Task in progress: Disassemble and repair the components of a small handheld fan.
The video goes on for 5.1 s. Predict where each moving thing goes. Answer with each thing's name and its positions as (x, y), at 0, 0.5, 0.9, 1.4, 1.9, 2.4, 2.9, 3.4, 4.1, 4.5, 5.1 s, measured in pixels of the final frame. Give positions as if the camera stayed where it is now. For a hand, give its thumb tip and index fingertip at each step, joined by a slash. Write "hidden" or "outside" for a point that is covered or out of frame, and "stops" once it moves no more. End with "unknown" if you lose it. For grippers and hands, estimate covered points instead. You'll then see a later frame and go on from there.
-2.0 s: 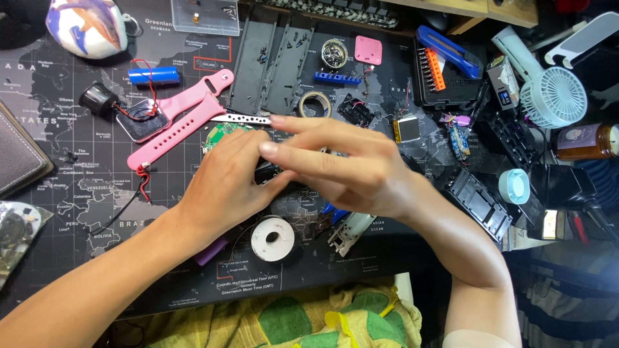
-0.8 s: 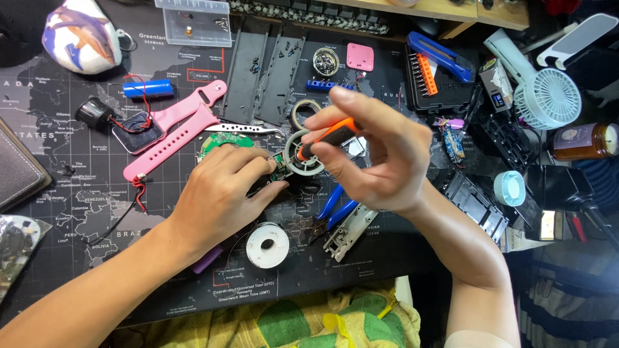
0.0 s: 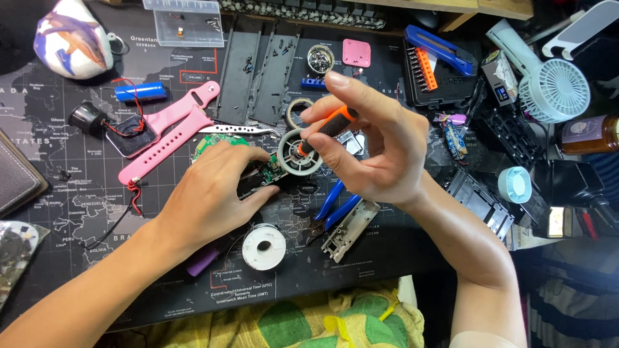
orange and black screwdriver: (328, 129) (318, 107) (312, 105) (323, 97) (325, 100) (328, 105) (327, 108) (326, 112) (329, 109) stops
opened grey handheld fan with circuit board: (275, 167) (270, 162) stops
left hand: (275, 190)/(264, 161) (264, 182)/(258, 155) (263, 182)/(254, 165) (257, 179)/(259, 142) (259, 180)/(257, 140) (262, 178)/(259, 146) (262, 178)/(264, 144) (265, 178)/(265, 145) (264, 179)/(264, 146) (258, 173)/(263, 144) (265, 177)/(259, 154)
right hand: (310, 136)/(335, 80) (285, 168)/(272, 115) (279, 176)/(269, 113) (284, 176)/(282, 97) (288, 186)/(287, 101) (287, 184)/(290, 107) (287, 186)/(290, 111) (282, 188)/(286, 113) (285, 190)/(288, 111) (287, 186)/(292, 106) (287, 183)/(294, 105)

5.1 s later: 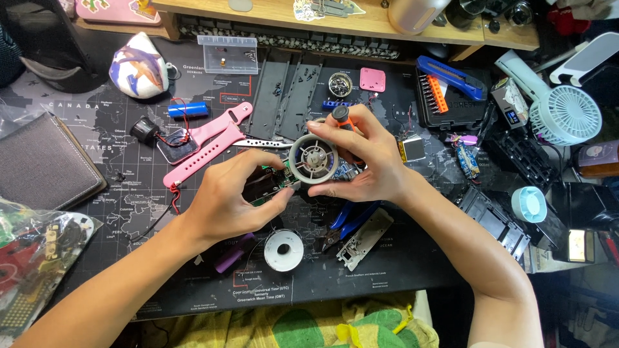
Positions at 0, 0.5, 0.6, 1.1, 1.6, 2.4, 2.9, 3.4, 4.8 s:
orange and black screwdriver: (346, 125) (348, 123) (348, 123) (349, 121) (343, 124) (310, 159) (317, 162) (315, 165) (328, 150)
left hand: (288, 185)/(284, 164) (286, 184)/(282, 165) (286, 184)/(283, 166) (278, 179)/(284, 167) (284, 181)/(281, 158) (283, 189)/(283, 169) (287, 190)/(283, 179) (287, 187)/(276, 184) (246, 127)/(248, 126)
right hand: (307, 190)/(316, 123) (311, 187)/(318, 122) (311, 187)/(319, 122) (313, 186)/(321, 119) (308, 179)/(312, 121) (299, 174)/(324, 123) (304, 171)/(330, 125) (303, 172)/(328, 140) (316, 159)/(343, 112)

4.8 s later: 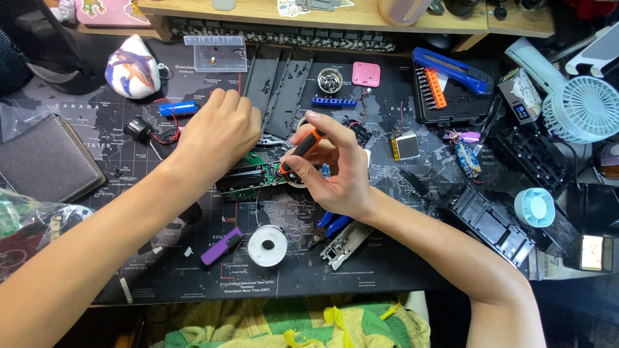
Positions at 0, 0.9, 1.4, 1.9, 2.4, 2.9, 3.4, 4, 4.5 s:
orange and black screwdriver: (302, 150) (311, 128) (275, 158) (264, 162) (256, 165) (259, 172) (251, 169) hidden hidden
opened grey handheld fan with circuit board: (271, 176) (271, 176) (271, 176) (267, 174) (262, 174) (253, 176) (250, 174) (248, 183) (239, 180)
left hand: (236, 124)/(238, 123) (254, 154)/(255, 165) (235, 149)/(233, 166) (248, 167)/(247, 164) (247, 161)/(252, 167) (249, 164)/(253, 168) (251, 167)/(252, 168) (256, 169)/(246, 170) (253, 169)/(242, 169)
right hand: (292, 159)/(314, 111) (303, 144)/(333, 95) (269, 169)/(278, 143) (262, 176)/(265, 149) (257, 180)/(255, 160) (259, 182)/(247, 178) (259, 176)/(242, 179) (231, 187)/(196, 178) (237, 179)/(206, 164)

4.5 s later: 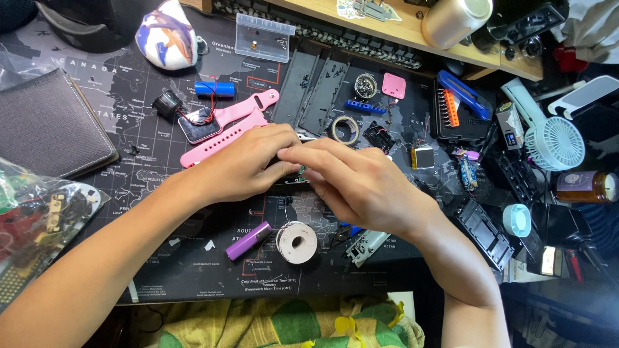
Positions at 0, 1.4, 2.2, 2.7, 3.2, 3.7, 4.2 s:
opened grey handheld fan with circuit board: (299, 175) (311, 171) (309, 174) (309, 174) (309, 174) (312, 179) (302, 185)
left hand: (297, 165)/(286, 164) (300, 158)/(292, 157) (283, 130)/(276, 136) (262, 146)/(256, 146) (261, 142)/(264, 141) (302, 196)/(309, 163) (312, 188)/(315, 166)
right hand: (312, 173)/(288, 155) (330, 158)/(307, 149) (326, 157)/(300, 149) (324, 159)/(302, 147) (322, 174)/(290, 165) (337, 181)/(291, 164) (311, 184)/(291, 170)

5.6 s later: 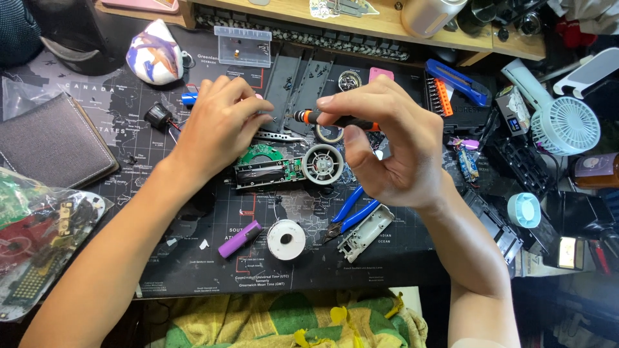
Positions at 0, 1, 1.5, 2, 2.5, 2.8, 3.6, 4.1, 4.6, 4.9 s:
orange and black screwdriver: (337, 120) (335, 105) (319, 147) (319, 134) (337, 108) (330, 113) (321, 129) (317, 136) (308, 147) (307, 151)
opened grey handheld fan with circuit board: (292, 170) (292, 170) (298, 183) stops
left hand: (271, 115)/(268, 108) (238, 154)/(240, 145) (241, 181)/(239, 157) (240, 142)/(233, 159) (234, 139)/(233, 155) (260, 138)/(247, 147) (287, 163)/(279, 160) (290, 166)/(281, 164) (290, 165)/(287, 164) (294, 180)/(288, 169)
right hand: (351, 120)/(327, 109) (332, 118)/(299, 108) (312, 203)/(316, 164) (309, 200)/(304, 158) (331, 114)/(324, 49) (310, 115)/(368, 47) (298, 141)/(336, 84) (296, 149)/(328, 101) (289, 157)/(301, 119) (290, 157)/(289, 129)

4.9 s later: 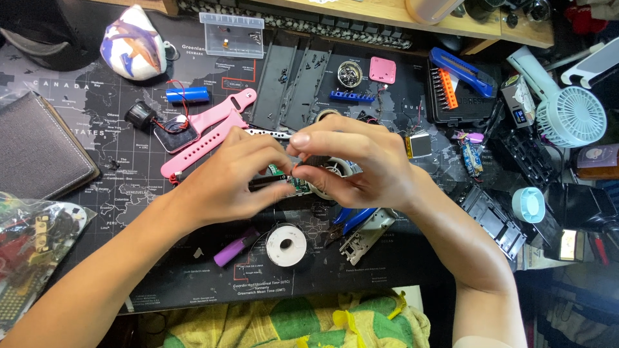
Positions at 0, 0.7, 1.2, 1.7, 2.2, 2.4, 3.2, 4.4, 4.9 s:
orange and black screwdriver: (311, 160) hidden hidden (300, 180) (299, 187) (298, 189) (295, 201) (310, 193) (307, 191)
opened grey handheld fan with circuit board: (299, 185) (281, 188) (277, 187) (289, 182) (269, 189) (269, 188) (283, 197) (307, 192) (310, 192)
left hand: (294, 185)/(288, 174) (291, 208)/(281, 176) (291, 208)/(282, 174) (290, 197)/(277, 176) (290, 195)/(282, 177) (287, 194)/(282, 178) (290, 188)/(277, 183) (298, 189)/(278, 188) (299, 191)/(281, 188)
right hand: (292, 165)/(291, 138) (292, 180)/(275, 180) (287, 185)/(272, 185) (281, 189)/(271, 165) (293, 190)/(266, 196) (297, 187)/(267, 199) (290, 223)/(257, 212) (300, 190)/(258, 209) (309, 180)/(260, 204)

